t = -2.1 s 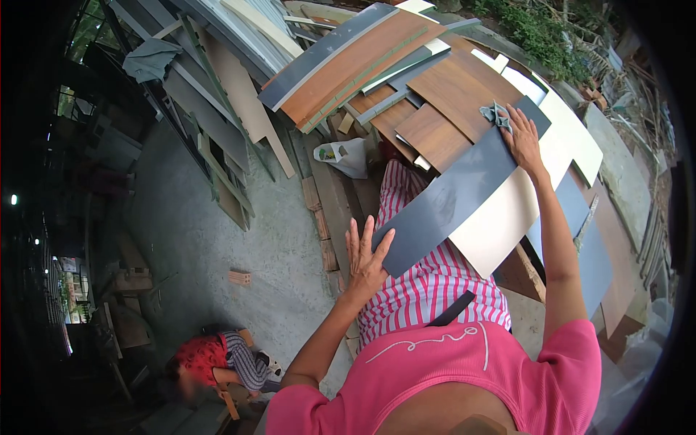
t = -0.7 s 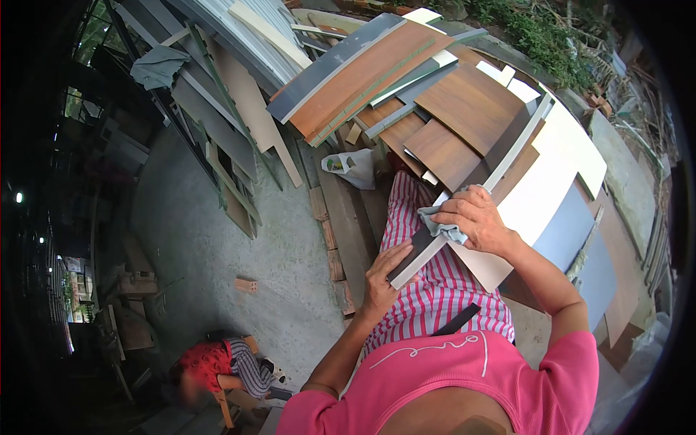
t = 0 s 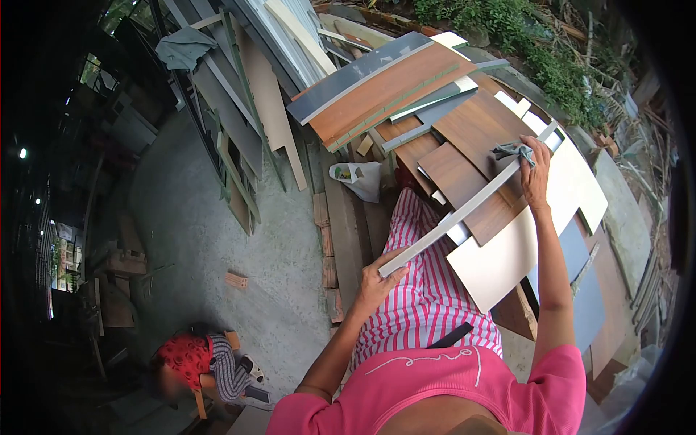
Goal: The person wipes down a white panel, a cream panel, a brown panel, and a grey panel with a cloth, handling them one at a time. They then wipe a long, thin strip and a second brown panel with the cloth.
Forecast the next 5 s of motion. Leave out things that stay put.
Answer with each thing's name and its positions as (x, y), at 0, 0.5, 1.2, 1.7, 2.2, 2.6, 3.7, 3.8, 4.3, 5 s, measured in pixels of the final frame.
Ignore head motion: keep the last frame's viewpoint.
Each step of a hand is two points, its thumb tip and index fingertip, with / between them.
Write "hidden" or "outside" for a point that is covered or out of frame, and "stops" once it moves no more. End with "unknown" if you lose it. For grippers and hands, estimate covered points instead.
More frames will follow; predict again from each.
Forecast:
long dark grey panel: (487, 191) (484, 192) (471, 203) (475, 197) (489, 189) (500, 183) (485, 203) stops
small blue-grey cloth: (513, 153) (521, 144) (481, 182) (487, 181) (541, 108) (546, 133) (539, 139) (539, 138) (540, 138) (450, 217)
left hand: (407, 269)/(403, 249) (408, 267)/(405, 246) (420, 272)/(416, 245) (421, 273)/(417, 245) (425, 277)/(420, 249) (423, 276)/(419, 250) (393, 263)/(405, 257) (392, 261)/(404, 256) (390, 260)/(404, 254) (396, 269)/(406, 262)
right hand: (524, 155)/(522, 143) (527, 152)/(526, 140) (493, 187)/(496, 171) (498, 185)/(501, 179) (550, 117)/(550, 121) (549, 140)/(546, 132) (546, 143)/(547, 138) (545, 144)/(546, 139) (545, 147)/(547, 138) (472, 231)/(470, 221)

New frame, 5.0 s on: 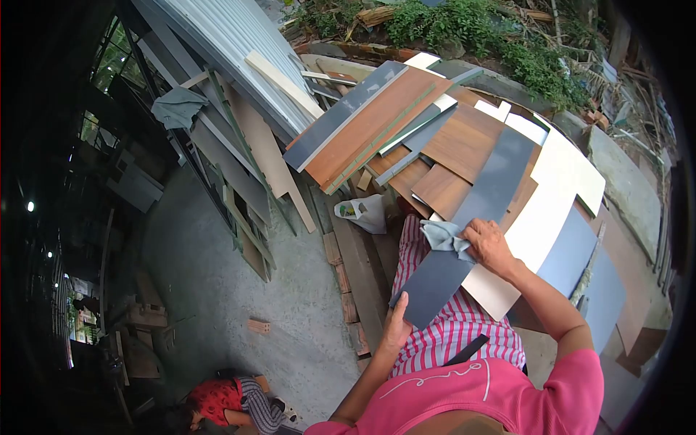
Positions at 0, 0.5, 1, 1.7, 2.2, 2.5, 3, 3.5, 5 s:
long dark grey panel: (476, 217) (475, 220) (475, 221) (475, 220) (474, 222) (475, 223) (475, 220) (476, 219) (490, 209)
small blue-grey cloth: (446, 237) (511, 155) (502, 145) (446, 226) (499, 171) (454, 250) (457, 214) (439, 241) (503, 173)
left hand: (403, 294)/(414, 287) (405, 295)/(415, 289) (405, 295)/(416, 288) (407, 297)/(419, 292) (407, 296)/(417, 291) (407, 296)/(416, 290) (407, 298)/(417, 290) (409, 298)/(418, 293) (422, 307)/(413, 285)
right hand: (470, 246)/(466, 236) (522, 172)/(524, 158) (516, 156)/(516, 152) (472, 222)/(470, 218) (518, 182)/(519, 175) (478, 254)/(472, 242) (476, 229)/(466, 215) (450, 252)/(439, 232) (514, 174)/(509, 163)

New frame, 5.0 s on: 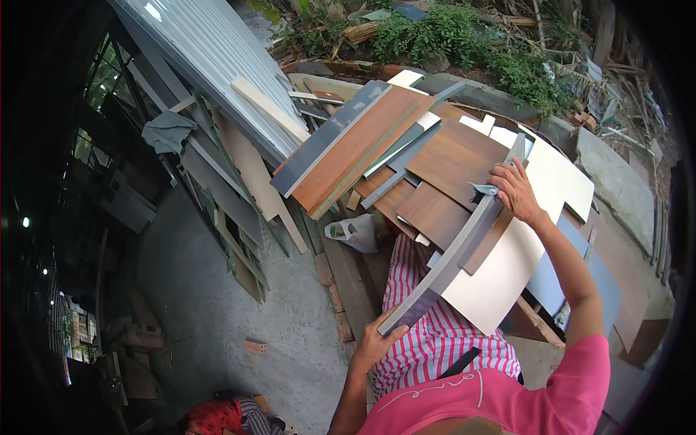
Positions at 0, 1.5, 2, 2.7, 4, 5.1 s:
long dark grey panel: (473, 228) (476, 264) (470, 270) (489, 266) (494, 259) (474, 244)
small blue-grey cloth: (486, 190) (456, 293) (488, 238) (441, 239) (559, 174) (561, 163)
left hand: (408, 327)/(400, 306) (389, 320)/(406, 315) (387, 320)/(400, 313) (402, 334)/(400, 306) (401, 333)/(399, 305) (380, 316)/(388, 297)
right hand: (497, 191)/(491, 180) (473, 305)/(461, 289) (493, 241)/(486, 223) (448, 282)/(434, 266) (570, 182)/(569, 180) (568, 170)/(565, 166)

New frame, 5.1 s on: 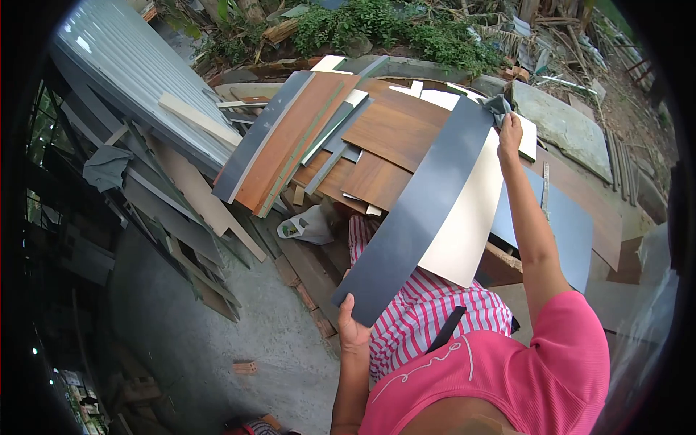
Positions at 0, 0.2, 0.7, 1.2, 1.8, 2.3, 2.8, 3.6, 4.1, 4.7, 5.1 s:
long dark grey panel: (426, 201) (415, 196) (412, 175) (401, 185) (389, 208) (396, 191) (400, 188) (420, 178) (427, 173) (432, 180) (435, 177)
small blue-grey cloth: (497, 108) (492, 129) (366, 242) (441, 113) (399, 166) (350, 291) (437, 207) (396, 189) (502, 133) (481, 151) (391, 224)
left hand: (350, 295)/(352, 275) (352, 283)/(360, 268) (351, 261)/(362, 248) (336, 274)/(353, 258) (328, 269)/(352, 253) (319, 283)/(346, 263) (351, 257)/(353, 248) (371, 269)/(359, 252) (374, 274)/(360, 254) (379, 277)/(367, 257) (381, 277)/(367, 258)
right hand: (506, 113)/(502, 110) (504, 130)/(499, 127) (388, 260)/(383, 254) (447, 136)/(444, 125) (417, 188)/(407, 170) (364, 285)/(356, 283) (458, 185)/(441, 179) (438, 179)/(418, 162) (521, 124)/(512, 118) (487, 155)/(487, 144) (417, 219)/(407, 213)

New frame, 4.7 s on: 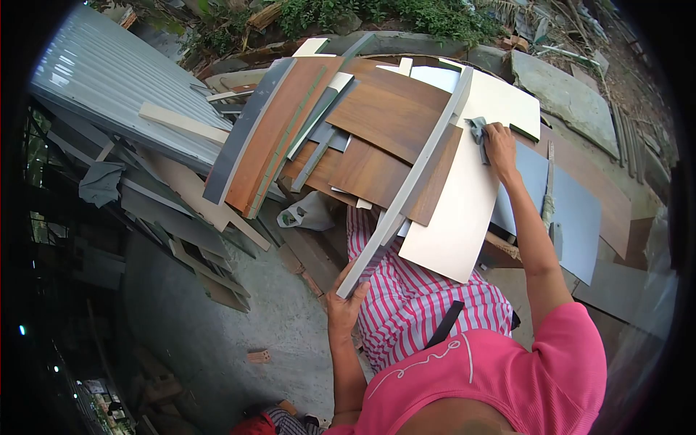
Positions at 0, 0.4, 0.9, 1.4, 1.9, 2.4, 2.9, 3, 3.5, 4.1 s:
long dark grey panel: (419, 177) (421, 174) (420, 175) (438, 187) (437, 204) (441, 201) (447, 202) (455, 199) (449, 200) (411, 218)
small blue-grey cloth: (478, 133) (372, 233) (448, 101) (486, 90) (488, 113) (402, 235) (480, 121) (414, 214) (531, 119) (486, 115)
left hand: (367, 282)/(354, 260) (369, 282)/(355, 262) (370, 284)/(357, 261) (396, 300)/(374, 268) (394, 305)/(346, 288) (374, 291)/(375, 277) (384, 299)/(375, 281) (385, 297)/(375, 277) (383, 297)/(371, 276) (323, 291)/(337, 280)
right hand: (485, 137)/(485, 125) (401, 225)/(389, 221) (466, 105)/(454, 96) (495, 91)/(490, 90) (497, 119)/(498, 110) (424, 240)/(415, 235) (489, 141)/(484, 128) (446, 214)/(435, 208) (532, 127)/(526, 115) (497, 120)/(488, 110)

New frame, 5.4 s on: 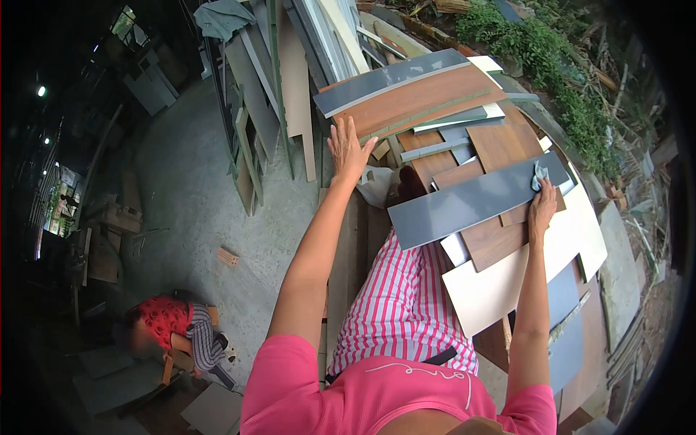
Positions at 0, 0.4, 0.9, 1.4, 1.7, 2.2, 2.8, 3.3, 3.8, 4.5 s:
small blue-grey cloth: (539, 176) (538, 177) (540, 177) (550, 196) (445, 270) (571, 196) (486, 246) (549, 222) stops
long thin brown strip with green edge: (431, 112) (446, 114) (491, 160) (500, 224) (504, 225) (487, 250) (482, 265) (490, 232) (494, 174) (494, 174)
left hand: (373, 138)/(344, 119) (394, 153)/(386, 141) (443, 188)/(432, 180) (455, 264)/(459, 274) (446, 267)/(451, 277) (419, 285)/(430, 298) (427, 290)/(442, 305) (440, 271)/(445, 270) (418, 173)/(412, 168) (310, 108)/(321, 117)
right hand: (540, 193)/(541, 179) (540, 194)/(541, 181) (540, 195)/(542, 181) (552, 211)/(552, 197) (457, 291)/(451, 284) (576, 213)/(576, 199) (502, 260)/(501, 248) (554, 232)/(557, 222) stops

